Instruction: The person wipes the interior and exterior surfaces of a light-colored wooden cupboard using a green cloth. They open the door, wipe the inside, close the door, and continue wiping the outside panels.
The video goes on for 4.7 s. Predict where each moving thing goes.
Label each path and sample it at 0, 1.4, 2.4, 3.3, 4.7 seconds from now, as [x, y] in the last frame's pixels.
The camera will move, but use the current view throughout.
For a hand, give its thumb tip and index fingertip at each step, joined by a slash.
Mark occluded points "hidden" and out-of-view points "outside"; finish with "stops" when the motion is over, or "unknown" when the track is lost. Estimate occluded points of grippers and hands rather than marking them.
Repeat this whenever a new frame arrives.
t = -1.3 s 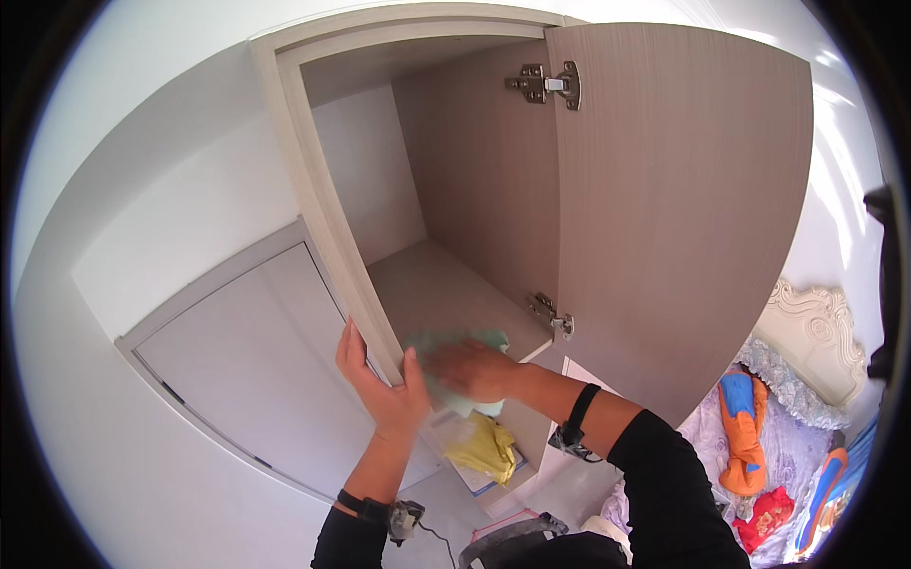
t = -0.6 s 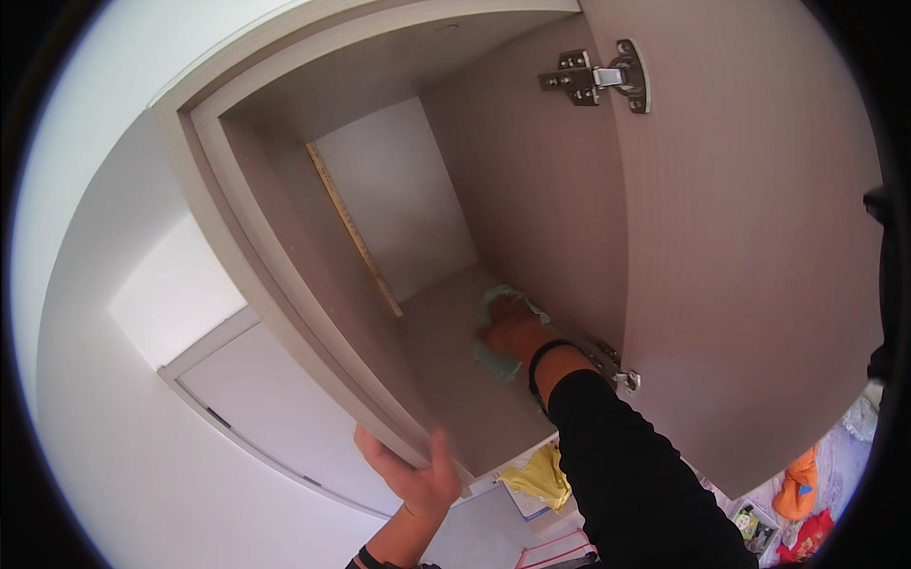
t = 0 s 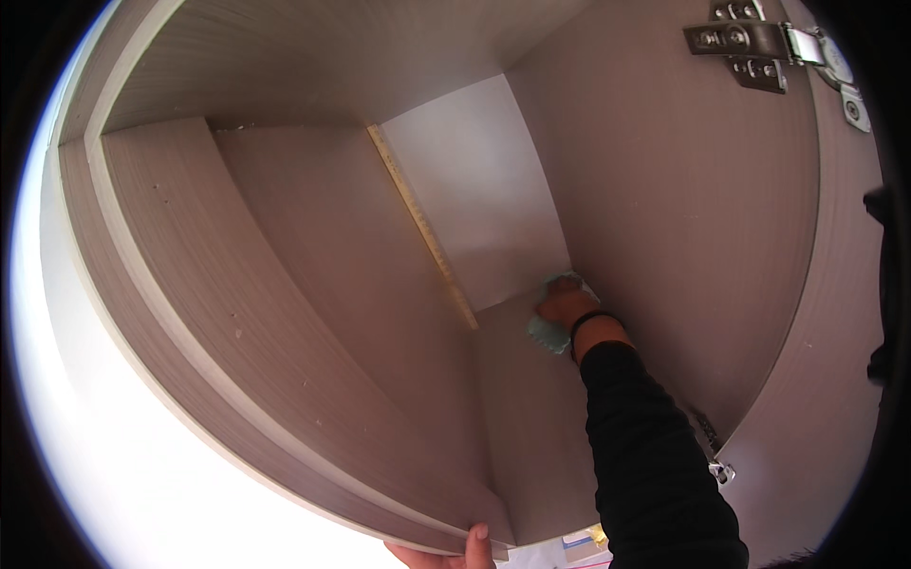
green cloth: [555, 316] [512, 384] outside [467, 456] [484, 492]
left hand: [474, 522]/[400, 503] [448, 527]/[415, 482] [463, 517]/[416, 459] [450, 510]/[422, 462] [439, 522]/[426, 457]
right hand: [539, 307]/[555, 281] [490, 393]/[489, 379] [583, 562]/[574, 552] [440, 434]/[438, 362] [478, 493]/[476, 440]

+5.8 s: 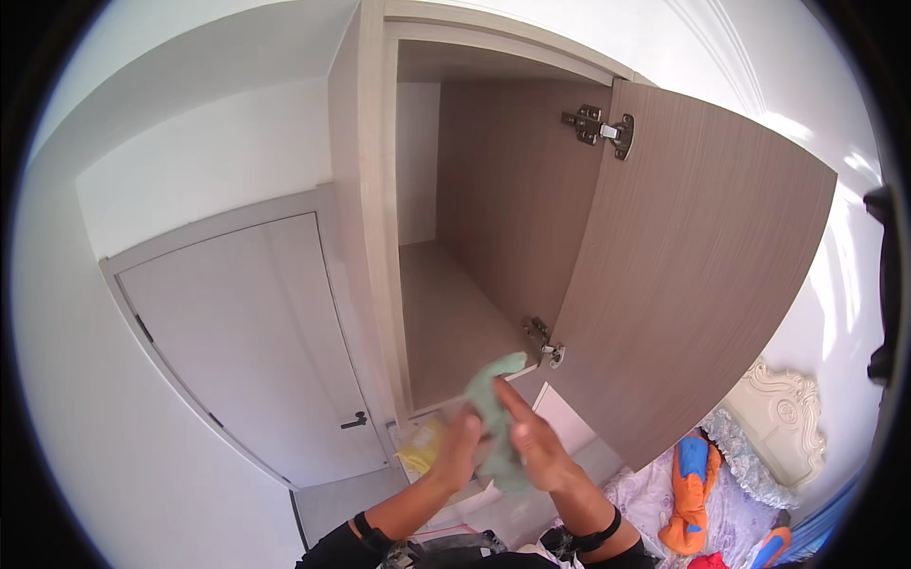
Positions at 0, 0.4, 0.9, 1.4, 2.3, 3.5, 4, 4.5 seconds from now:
green cloth: [495, 415] [479, 356] [555, 240] [501, 177] [524, 236] [507, 228] [529, 215] [506, 250]
light wooden cupboard door: [690, 263] [690, 263] [687, 263] [694, 258] [685, 259] [697, 251] [692, 265] [681, 240]
left hand: [469, 422]/[475, 395] [466, 350]/[499, 344] [577, 254]/[582, 243] [518, 173]/[514, 165] [555, 241]/[546, 227] [543, 230]/[524, 208] [572, 227]/[552, 203] [537, 244]/[524, 264]
right hand: [515, 429]/[501, 389] [695, 441]/[733, 423] [703, 384]/[726, 351] [701, 407]/[706, 401] [698, 387]/[709, 361] [693, 397]/[720, 370] [710, 391]/[741, 354] [627, 206]/[622, 160]

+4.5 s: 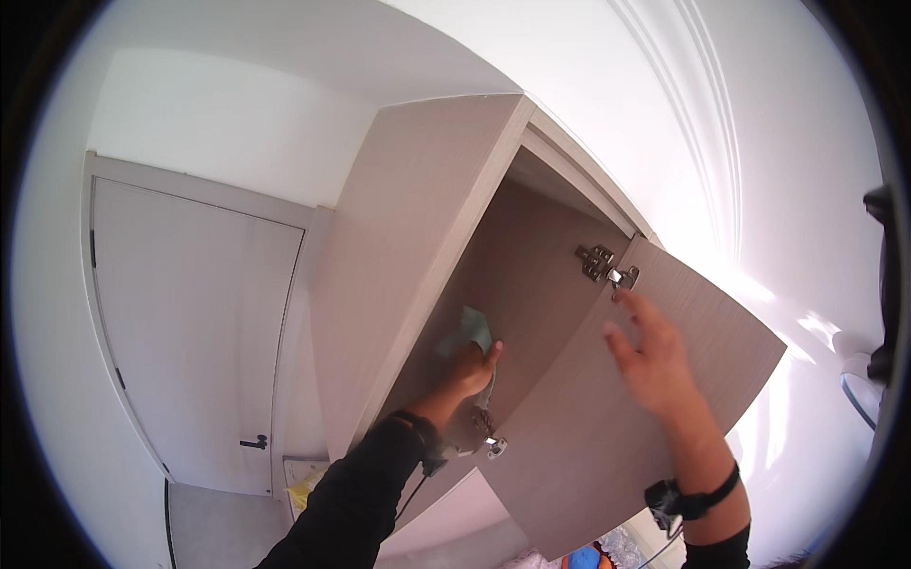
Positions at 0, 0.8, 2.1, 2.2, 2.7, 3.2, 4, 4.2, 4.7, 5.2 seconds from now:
green cloth: [470, 339] [517, 321] [466, 219] [461, 220] [432, 234] [399, 305] [502, 225] [508, 251] [452, 367] [471, 371]
left hand: [501, 343]/[480, 357] [500, 318]/[515, 313] [481, 215]/[471, 217] [470, 212]/[466, 223] [438, 225]/[436, 237] [418, 286]/[415, 291] [522, 225]/[517, 224] [528, 248]/[519, 247] [469, 351]/[464, 370] [496, 385]/[488, 391]
right hand: [611, 341]/[618, 303] [425, 464]/[435, 439] [414, 468]/[424, 452] [413, 468]/[424, 453] [419, 464]/[427, 443] [416, 464]/[423, 444] [410, 472]/[425, 455] [409, 472]/[427, 455] [424, 456]/[437, 450] [416, 463]/[447, 446]

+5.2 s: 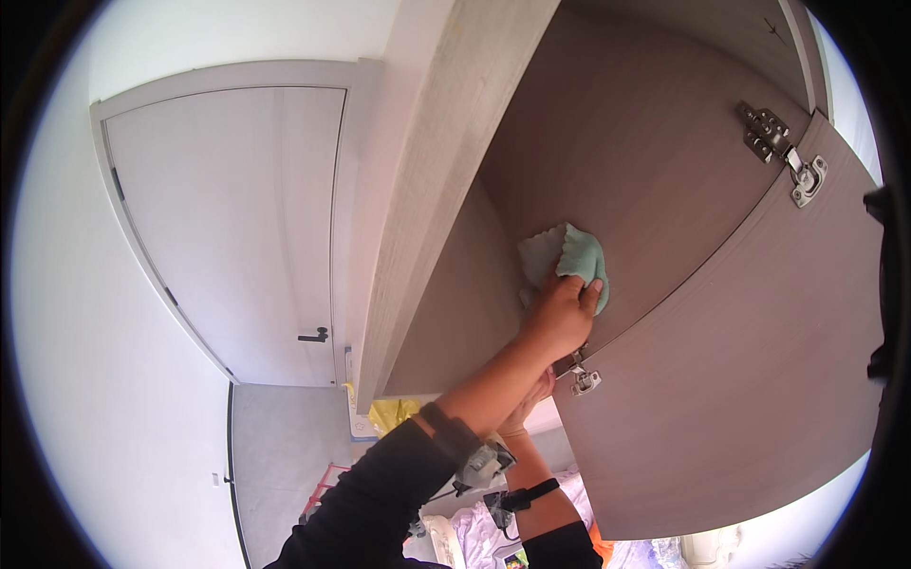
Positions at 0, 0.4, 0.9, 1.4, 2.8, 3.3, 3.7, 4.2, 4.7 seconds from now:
green cloth: [567, 263] [609, 296] [643, 289] [653, 292] [733, 343] [786, 334] [823, 224] [837, 253] [738, 468]
light wooden cupboard door: [740, 370] [740, 370] [740, 370] [740, 370] [768, 350] [777, 355] [792, 366] [751, 352] [754, 325]
left hand: [597, 287]/[585, 292] [638, 347]/[629, 321] [672, 350]/[680, 295] [663, 338]/[676, 290] [733, 381]/[765, 319] [762, 379]/[819, 330] [835, 280]/[837, 188] [847, 321]/[862, 233] [705, 499]/[759, 501]
right hand: [482, 377]/[522, 360] [478, 376]/[514, 351] [466, 367]/[495, 334] [466, 369]/[490, 340] [463, 362]/[487, 330] [468, 367]/[487, 337] [474, 402]/[491, 380] [678, 542]/[697, 498] [701, 528]/[697, 472]

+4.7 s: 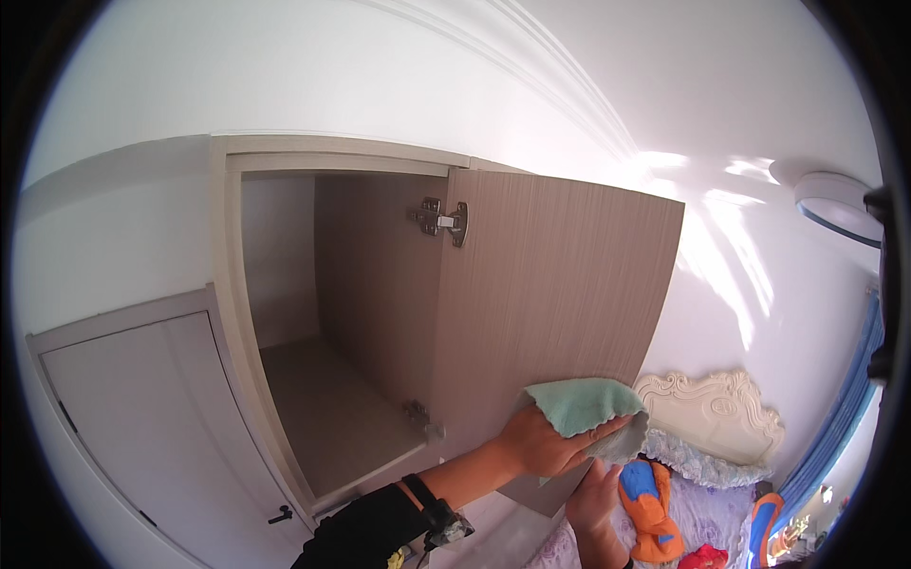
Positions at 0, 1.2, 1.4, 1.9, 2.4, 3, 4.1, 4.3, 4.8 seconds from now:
green cloth: [588, 413] [476, 480] [461, 470] [420, 448] [559, 458] [460, 457] outside outside outside
light wooden cupboard door: [555, 313] [553, 324] [554, 322] [549, 325] [553, 318] [564, 320] [414, 332] [386, 322] [365, 322]
left hand: [588, 447]/[628, 417] [428, 464]/[456, 460] [402, 458]/[437, 444] [374, 433]/[413, 421] [565, 474]/[588, 440] [480, 450]/[465, 416] [409, 554]/[413, 533] [396, 558]/[400, 536] [394, 567]/[398, 546]
right hand: [625, 464]/[587, 434] [594, 467]/[573, 446] [592, 466]/[571, 446] [591, 467]/[570, 447] [592, 471]/[577, 450] [596, 477]/[579, 451] [377, 537]/[405, 498] [360, 536]/[379, 492] [421, 529]/[411, 519]

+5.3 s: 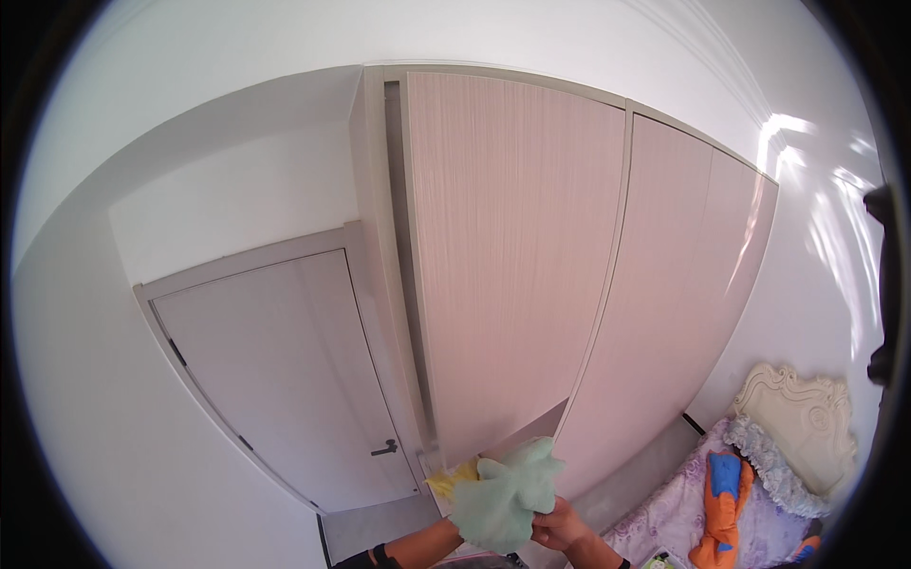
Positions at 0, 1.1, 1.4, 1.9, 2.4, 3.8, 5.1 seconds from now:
green cloth: [505, 495] [537, 346] [559, 371] [510, 378] [478, 142] [522, 252] [428, 141]
light wooden cupboard door: [515, 256] [508, 241] [515, 244] [544, 231] [518, 273] [561, 278] [513, 254]
left hand: [516, 509]/[526, 485] [484, 433]/[433, 394] [476, 439]/[450, 415] [471, 455]/[467, 442] [472, 461]/[466, 444] [497, 490]/[484, 467] [396, 439]/[390, 420]
right hand: [533, 520]/[520, 498] [574, 372]/[567, 319] [594, 395]/[594, 337] [478, 406]/[486, 383] [447, 178]/[479, 135] [491, 285]/[517, 239] [375, 195]/[391, 142]

